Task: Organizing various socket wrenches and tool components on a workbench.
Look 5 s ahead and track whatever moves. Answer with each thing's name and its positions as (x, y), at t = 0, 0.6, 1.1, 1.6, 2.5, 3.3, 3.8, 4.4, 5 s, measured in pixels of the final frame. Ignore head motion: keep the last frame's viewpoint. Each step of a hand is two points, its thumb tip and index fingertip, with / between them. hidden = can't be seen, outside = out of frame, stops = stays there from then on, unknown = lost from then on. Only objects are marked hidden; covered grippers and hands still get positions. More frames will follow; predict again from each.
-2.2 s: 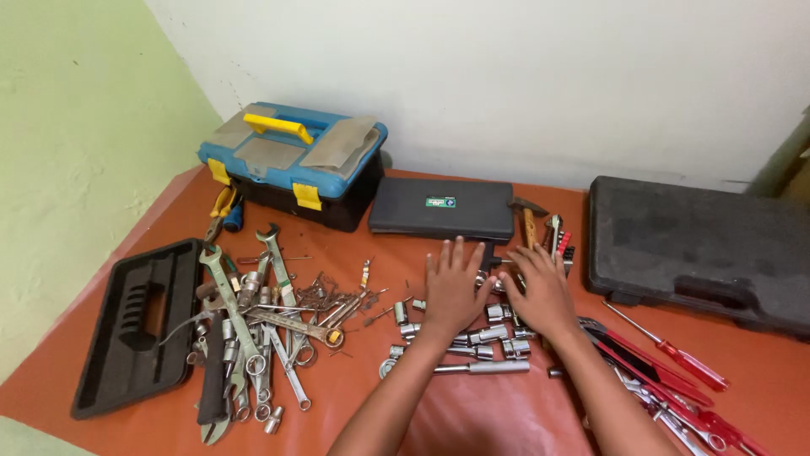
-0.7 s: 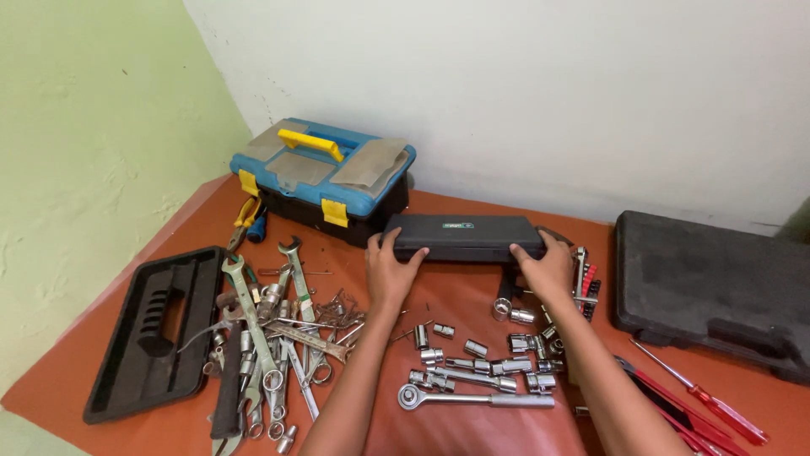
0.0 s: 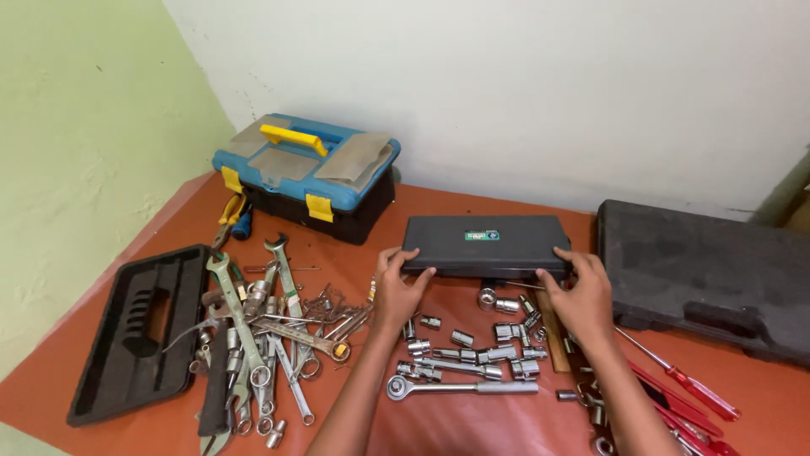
small black socket case: (486, 246) (492, 256) (487, 262) (482, 238) stops
dark gray foam sheet: hidden (502, 266) (502, 254) (477, 244) (646, 243) (659, 253) stops
left hand: (432, 270)/(417, 252) (436, 269)/(413, 252) (421, 254)/(402, 244) (409, 198)/(397, 199) (433, 231)/(393, 205) (419, 269)/(408, 247) (394, 261)/(398, 250) (401, 265)/(398, 248) (418, 269)/(411, 250)
right hand: (541, 272)/(559, 250) (533, 279)/(577, 234) (546, 274)/(541, 259) (541, 261)/(541, 250) (606, 258)/(663, 247) (539, 277)/(567, 257) (527, 283)/(546, 255) (482, 320)/(488, 309) (494, 325)/(501, 311)

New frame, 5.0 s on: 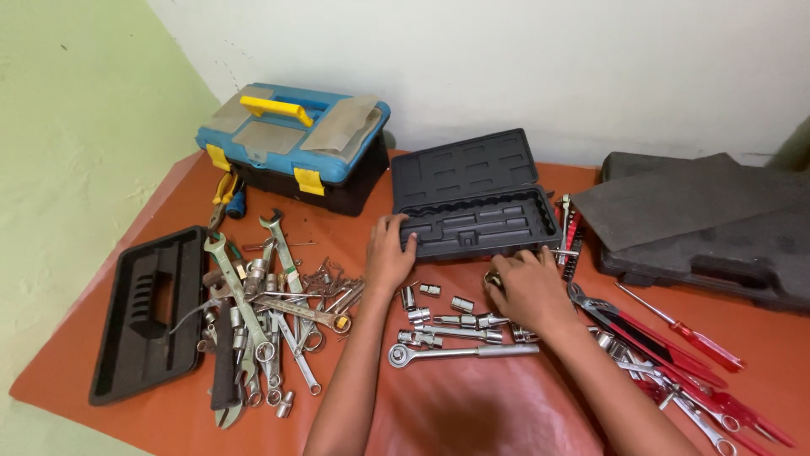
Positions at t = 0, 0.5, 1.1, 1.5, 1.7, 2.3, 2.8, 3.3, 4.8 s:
chrome ratchet handle: (463, 352) (463, 351) (461, 348) (474, 292) (494, 260) (500, 236) (493, 241) (482, 236) (463, 247)
left hand: (414, 235)/(405, 217) (424, 251)/(424, 234) (458, 280)/(458, 256) (459, 296)/(458, 259) (449, 270)/(449, 230) (453, 233)/(446, 196) (437, 226)/(436, 201) (426, 243)/(420, 220) (411, 265)/(405, 248)
right hand: (492, 287)/(500, 272) (471, 368)/(473, 347) (478, 352)/(475, 343) (497, 293)/(506, 301) (510, 287)/(520, 284) (520, 259)/(519, 262) (523, 277)/(513, 248) (527, 253)/(528, 233) (507, 246)/(491, 233)

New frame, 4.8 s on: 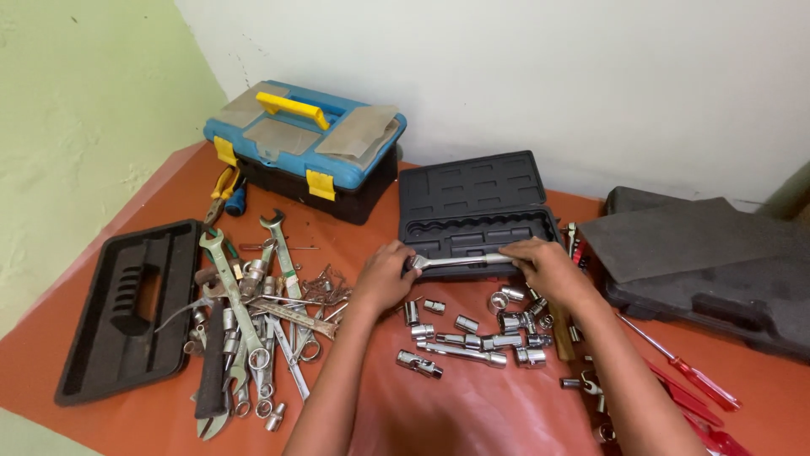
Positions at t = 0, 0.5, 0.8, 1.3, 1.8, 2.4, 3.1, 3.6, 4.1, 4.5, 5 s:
small black socket case: (477, 214) (477, 214) (477, 214) (476, 213) (474, 205) (473, 200) (474, 195) (474, 201) stops
chrome ratchet handle: (468, 260) (468, 259) (467, 259) (473, 254) (473, 243) (468, 241) (467, 238) (468, 243) stops
large chrome socket: (529, 357) (529, 357) (529, 357) (529, 357) (529, 357) (529, 357) (529, 357) (468, 435) hidden hidden hidden
left hand: (418, 272)/(413, 254) (415, 271)/(426, 259) (455, 290)/(462, 262) (472, 273)/(475, 260) (459, 266)/(467, 244) (463, 261)/(465, 244) (462, 260)/(461, 241) (461, 264)/(464, 247) (460, 265)/(463, 249) stops
right hand: (514, 262)/(500, 248) (517, 263)/(502, 249) (531, 267)/(527, 257) (523, 305)/(517, 289) (517, 281)/(521, 264) (510, 313)/(507, 294) (490, 290)/(502, 272) (444, 443)/(432, 388) (441, 399)/(453, 396) (454, 404)/(464, 410) (486, 344)/(497, 347)

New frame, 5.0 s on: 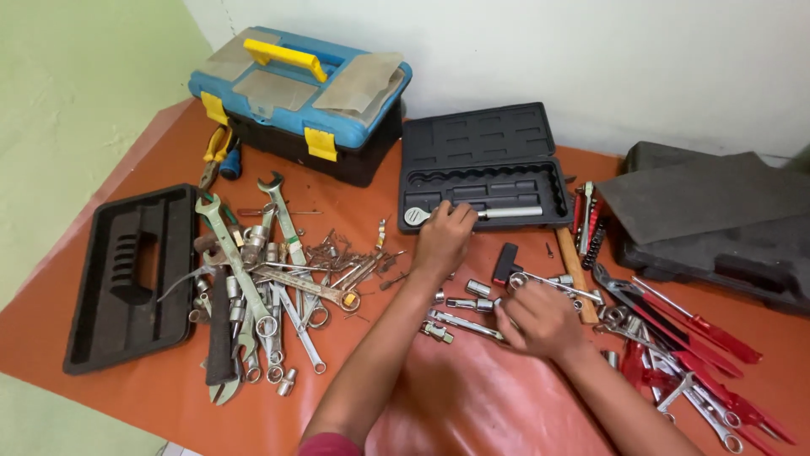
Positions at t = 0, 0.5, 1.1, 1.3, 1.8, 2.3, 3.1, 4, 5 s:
small black socket case: (482, 167) (482, 167) (482, 167) (482, 167) (482, 167) (485, 164) (481, 175) (477, 186) (486, 183)
chrome ratchet handle: (476, 213) (476, 213) (476, 213) (476, 213) (476, 213) (474, 205) (473, 217) (477, 231) (477, 231)
large chrome socket: hidden hidden (546, 301) (546, 301) (546, 301) (546, 301) (546, 301) (546, 301) (527, 282)
short chrome socket: hidden hidden (571, 370) (559, 322) hidden hidden hidden hidden hidden
left hand: (465, 230)/(472, 218) (465, 230)/(472, 219) (467, 229)/(473, 219) (465, 228)/(471, 221) (468, 230)/(472, 212) (470, 228)/(470, 206) (479, 228)/(473, 218) (426, 221)/(419, 219) (492, 322)/(489, 300)
right hand: (498, 309)/(509, 312) (511, 266)/(526, 266) (574, 388)/(562, 347) (569, 335)/(557, 302) (565, 232)/(565, 222) (557, 226)/(582, 215) (573, 231)/(576, 225) (536, 247)/(533, 224) (536, 315)/(528, 285)

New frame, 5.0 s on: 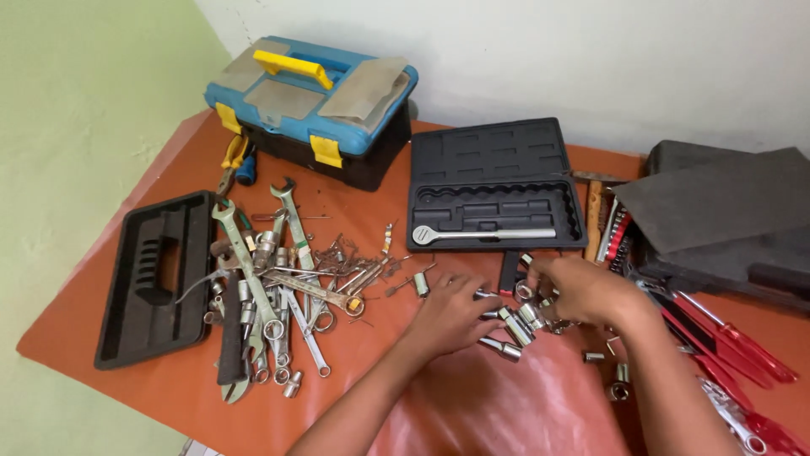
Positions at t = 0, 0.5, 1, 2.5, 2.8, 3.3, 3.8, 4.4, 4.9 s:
large chrome socket: (528, 289) (494, 276) (474, 275) (482, 270) (492, 258) (507, 229) (442, 187) (432, 186) (433, 187)
left hand: (500, 326)/(497, 303) (498, 304)/(480, 275) (480, 290)/(472, 260) (480, 290)/(474, 247) (467, 271)/(458, 241) (452, 258)/(446, 231) (441, 247)/(441, 226) stops
right hand: (545, 321)/(537, 289) (496, 267)/(484, 254) (489, 255)/(491, 265) (489, 270)/(485, 262) (499, 259)/(489, 239) (504, 234)/(513, 215) (448, 195)/(438, 177) (436, 193)/(423, 176) (437, 196)/(426, 177)

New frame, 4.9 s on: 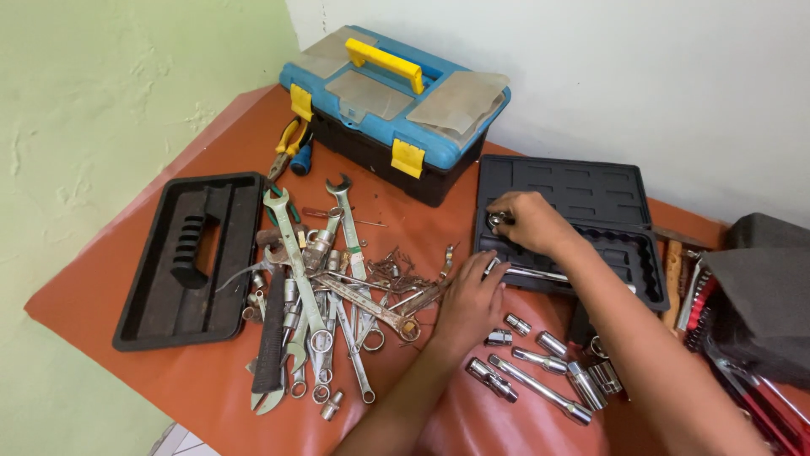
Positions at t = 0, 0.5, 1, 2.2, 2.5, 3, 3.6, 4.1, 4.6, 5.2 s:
small chrome socket: (518, 324) (518, 324) (518, 324) (527, 314) (533, 314) (535, 311) (537, 308) (540, 311) (544, 317) (545, 318)
left hand: (500, 285)/(504, 263) (506, 289)/(508, 268) (482, 322)/(490, 307) (525, 329)/(545, 299) (529, 328)/(545, 295) (532, 325)/(541, 292) (540, 325)/(540, 294) (547, 334)/(544, 295) (550, 339)/(548, 302) (510, 341)/(510, 330)
right hand: (498, 230)/(489, 208) (522, 253)/(519, 230) (544, 338)/(538, 309) (541, 314)/(526, 293) (548, 307)/(537, 294) (552, 311)/(543, 288) (555, 310)/(549, 294) (558, 307)/(549, 297) (559, 305)/(554, 301) (546, 324)/(545, 313)

